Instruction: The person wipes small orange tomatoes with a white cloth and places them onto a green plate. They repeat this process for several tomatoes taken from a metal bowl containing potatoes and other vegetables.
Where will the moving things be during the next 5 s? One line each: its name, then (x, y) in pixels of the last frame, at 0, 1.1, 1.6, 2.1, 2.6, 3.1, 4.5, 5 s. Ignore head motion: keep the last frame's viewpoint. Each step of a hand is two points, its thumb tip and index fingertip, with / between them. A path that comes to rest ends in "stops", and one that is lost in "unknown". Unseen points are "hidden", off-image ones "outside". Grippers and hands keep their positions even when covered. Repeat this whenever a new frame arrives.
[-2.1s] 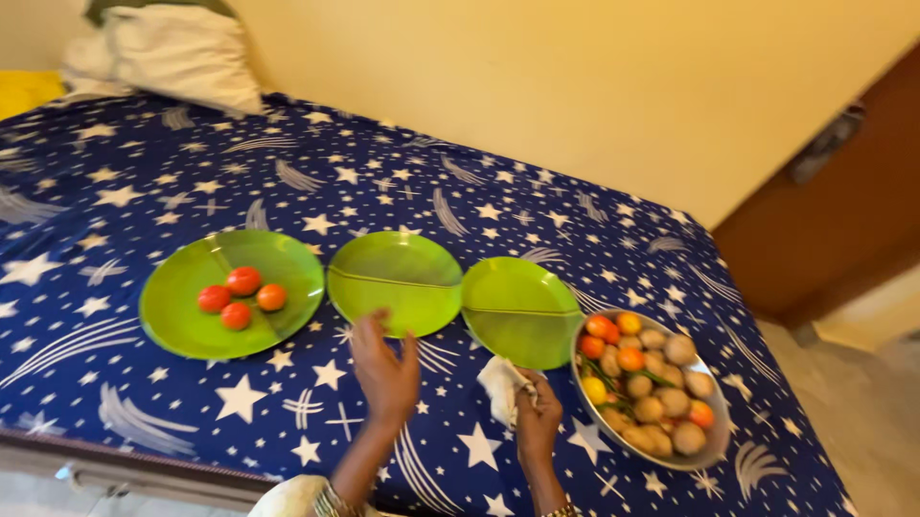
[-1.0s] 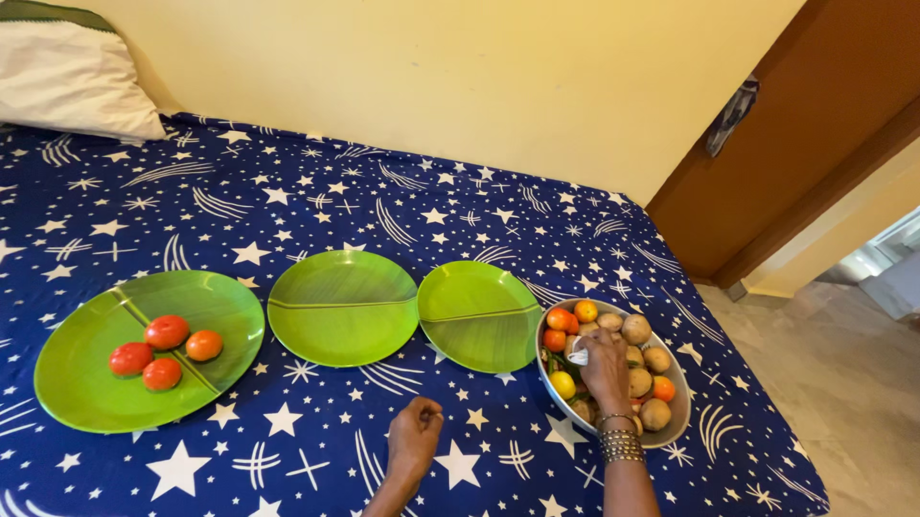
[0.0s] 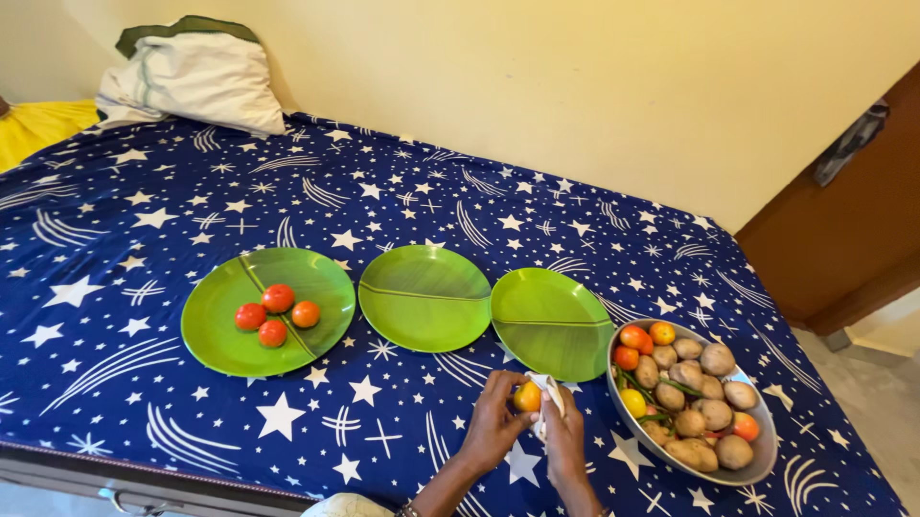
white cloth: (546, 398) (520, 386) (517, 382) (526, 382) (529, 384) (531, 383) (503, 387) (516, 387)
small orange tomato: (528, 398) (505, 388) (500, 386) (508, 387) (508, 381) (512, 386) hidden (498, 373)
left hand: (536, 416)/(526, 380) (501, 385)/(515, 378) (506, 389)/(513, 374) (507, 385)/(512, 370) (511, 389)/(508, 368) (517, 398)/(511, 366) (486, 369)/(492, 383) (496, 374)/(505, 378)
right hand: (546, 392)/(539, 379) (517, 391)/(518, 372) (512, 390)/(517, 374) (522, 389)/(523, 374) (527, 387)/(527, 375) (529, 383)/(527, 372) (500, 404)/(500, 374) (511, 394)/(513, 370)

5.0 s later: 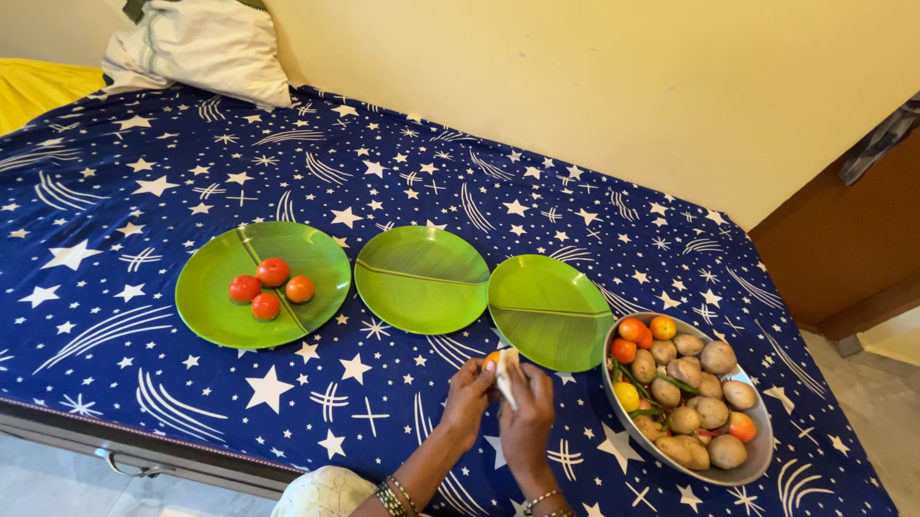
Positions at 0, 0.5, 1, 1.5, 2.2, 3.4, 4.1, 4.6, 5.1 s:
white cloth: (507, 375) (523, 378) (525, 378) (519, 372) (505, 375) (505, 370) (524, 372) stops
small orange tomato: (492, 360) (501, 372) (503, 372) (499, 375) (489, 367) (491, 370) (504, 368) (508, 375) (509, 374)
left hand: (489, 361)/(498, 365) (495, 372)/(502, 357) (500, 381)/(499, 355) (498, 374)/(503, 367) (495, 381)/(489, 355) (502, 382)/(499, 360) (498, 375)/(500, 351) (505, 374)/(511, 354) (513, 389)/(501, 339)
right hand: (502, 381)/(505, 358) (518, 371)/(515, 359) (522, 370)/(515, 360) (516, 377)/(516, 358) (507, 394)/(505, 362) (508, 385)/(504, 358) (521, 371)/(522, 351) stops

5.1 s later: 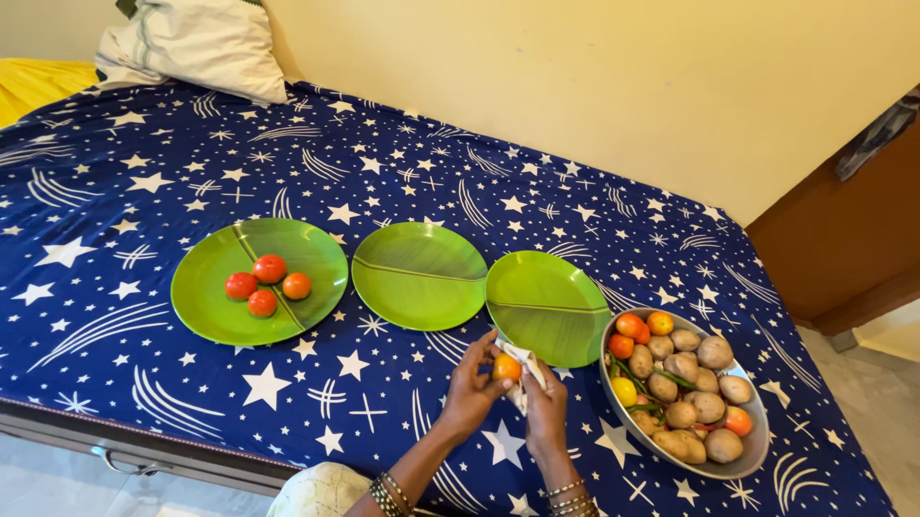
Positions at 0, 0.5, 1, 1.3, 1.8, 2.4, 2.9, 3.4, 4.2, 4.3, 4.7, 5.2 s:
white cloth: (523, 369) (521, 372) (523, 372) (524, 369) (506, 364) (511, 368) (506, 373) (500, 366) (525, 372) (513, 372) (531, 371) (530, 370)
small orange tomato: (506, 369) (503, 377) (504, 374) (493, 358) (488, 361) (495, 372) hidden hidden (503, 364) (494, 358) (512, 368) (499, 362)
left hand: (510, 384)/(497, 335) (513, 392)/(506, 361) (512, 387)/(506, 356) (492, 361)/(492, 345) (499, 372)/(493, 350) (503, 387)/(497, 356) (498, 388)/(502, 362) (497, 385)/(497, 349) (513, 379)/(500, 355) (507, 367)/(493, 354) (515, 377)/(506, 358) (498, 360)/(504, 353)
right hand: (523, 367)/(517, 349) (516, 373)/(514, 357) (520, 364)/(512, 356) (536, 364)/(528, 355) (500, 374)/(504, 348) (513, 375)/(515, 354) (507, 375)/(504, 355) (505, 374)/(499, 355) (526, 362)/(518, 352) (513, 374)/(514, 360) (532, 367)/(527, 355) (547, 364)/(532, 352)

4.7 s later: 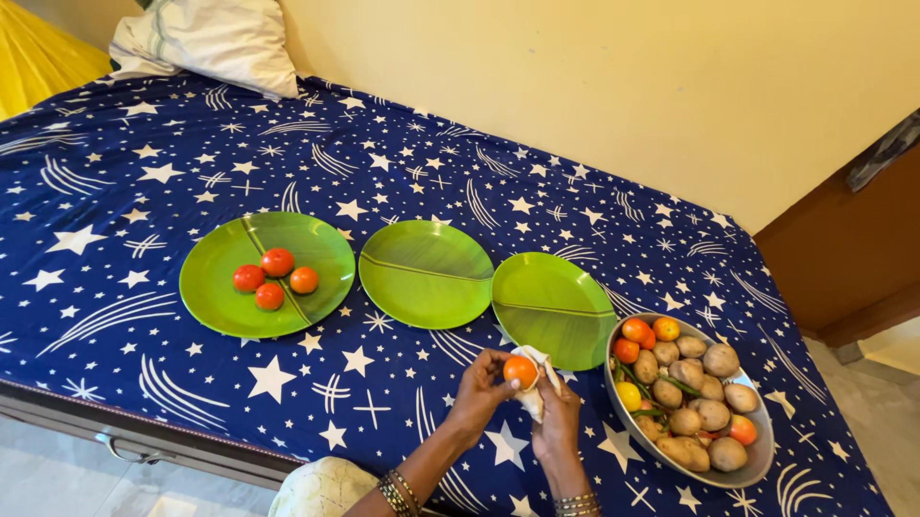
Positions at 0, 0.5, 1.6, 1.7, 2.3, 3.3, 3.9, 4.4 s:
white cloth: (538, 376) (537, 375) (526, 365) (519, 368) (504, 366) (498, 371) (522, 372) (529, 370)
left hand: (522, 381)/(514, 362) (505, 363)/(511, 356) (513, 379)/(510, 359) (510, 375)/(507, 354) (505, 385)/(509, 351) (494, 366)/(508, 366) (510, 392)/(505, 365) (513, 391)/(507, 362)
right hand: (540, 372)/(535, 360) (554, 370)/(540, 357) (530, 375)/(526, 358) (522, 378)/(522, 361) (513, 389)/(510, 366) (508, 393)/(502, 368) (528, 386)/(528, 366) (532, 376)/(535, 357)

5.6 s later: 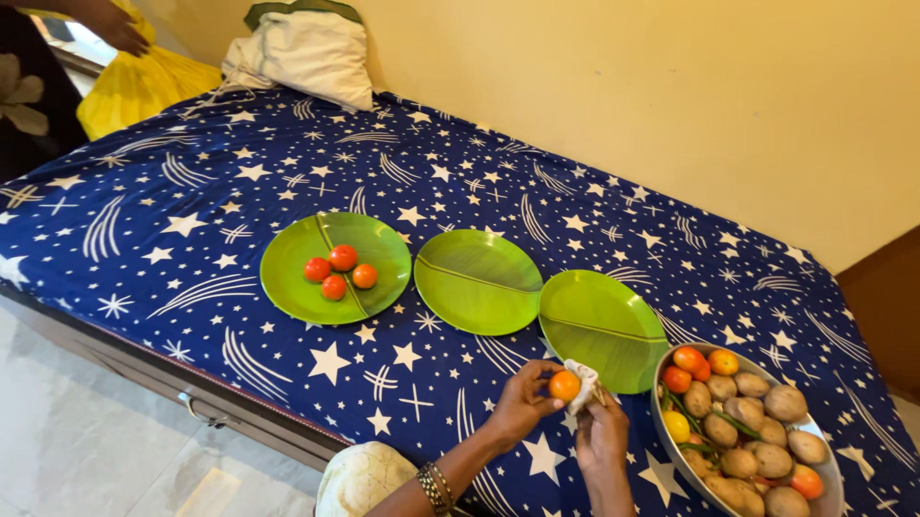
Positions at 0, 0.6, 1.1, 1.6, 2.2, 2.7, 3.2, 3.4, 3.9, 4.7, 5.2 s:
white cloth: (582, 388) (572, 386) (570, 386) (572, 386) (555, 381) (564, 383) (561, 383) (572, 383) (576, 385) stops
small orange tomato: (563, 385) (553, 373) (554, 375) (554, 378) (540, 373) (547, 377) (543, 373) (553, 379) (559, 380) stops
left hand: (560, 404)/(561, 371) (557, 388)/(555, 358) (553, 389)/(555, 360) (555, 390)/(557, 364) (547, 386)/(550, 365) (552, 395)/(553, 370) (551, 390)/(546, 366) (559, 396)/(548, 372) (561, 391)/(551, 372) (564, 402)/(559, 363) (567, 400)/(561, 363)
right hand: (587, 393)/(587, 375) (570, 394)/(576, 376) (573, 393)/(576, 376) (574, 395)/(575, 376) (562, 397)/(565, 375) (572, 404)/(572, 378) (565, 400)/(569, 376) (575, 391)/(578, 371) (581, 394)/(581, 373) stops

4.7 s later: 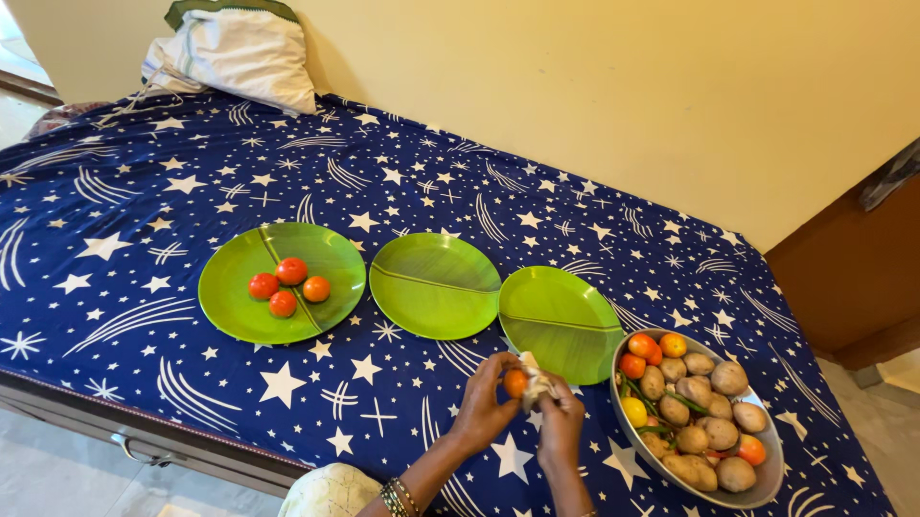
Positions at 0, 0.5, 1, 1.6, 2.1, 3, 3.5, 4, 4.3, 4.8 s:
white cloth: (535, 381) (539, 379) (538, 381) (518, 386) (512, 388) (507, 389) (465, 382) (445, 399) (436, 407) (457, 401)
small orange tomato: (516, 382) (522, 378) (518, 380) (386, 309) (295, 307) (297, 308) (258, 337) stops
left hand: (523, 398)/(517, 360) (526, 396)/(519, 360) (525, 399)/(526, 362) (398, 316)/(383, 292) (305, 307)/(285, 298) (307, 317)/(283, 304) (540, 358)/(548, 340) (582, 357)/(582, 355) (582, 349)/(580, 347) (588, 351)/(585, 351)
right hand: (536, 387)/(534, 368) (542, 387)/(539, 368) (539, 388)/(538, 368) (532, 393)/(528, 376) (527, 391)/(525, 377) (522, 394)/(518, 378) (503, 385)/(498, 371) (527, 392)/(520, 382) (533, 397)/(526, 387) (527, 403)/(520, 394)

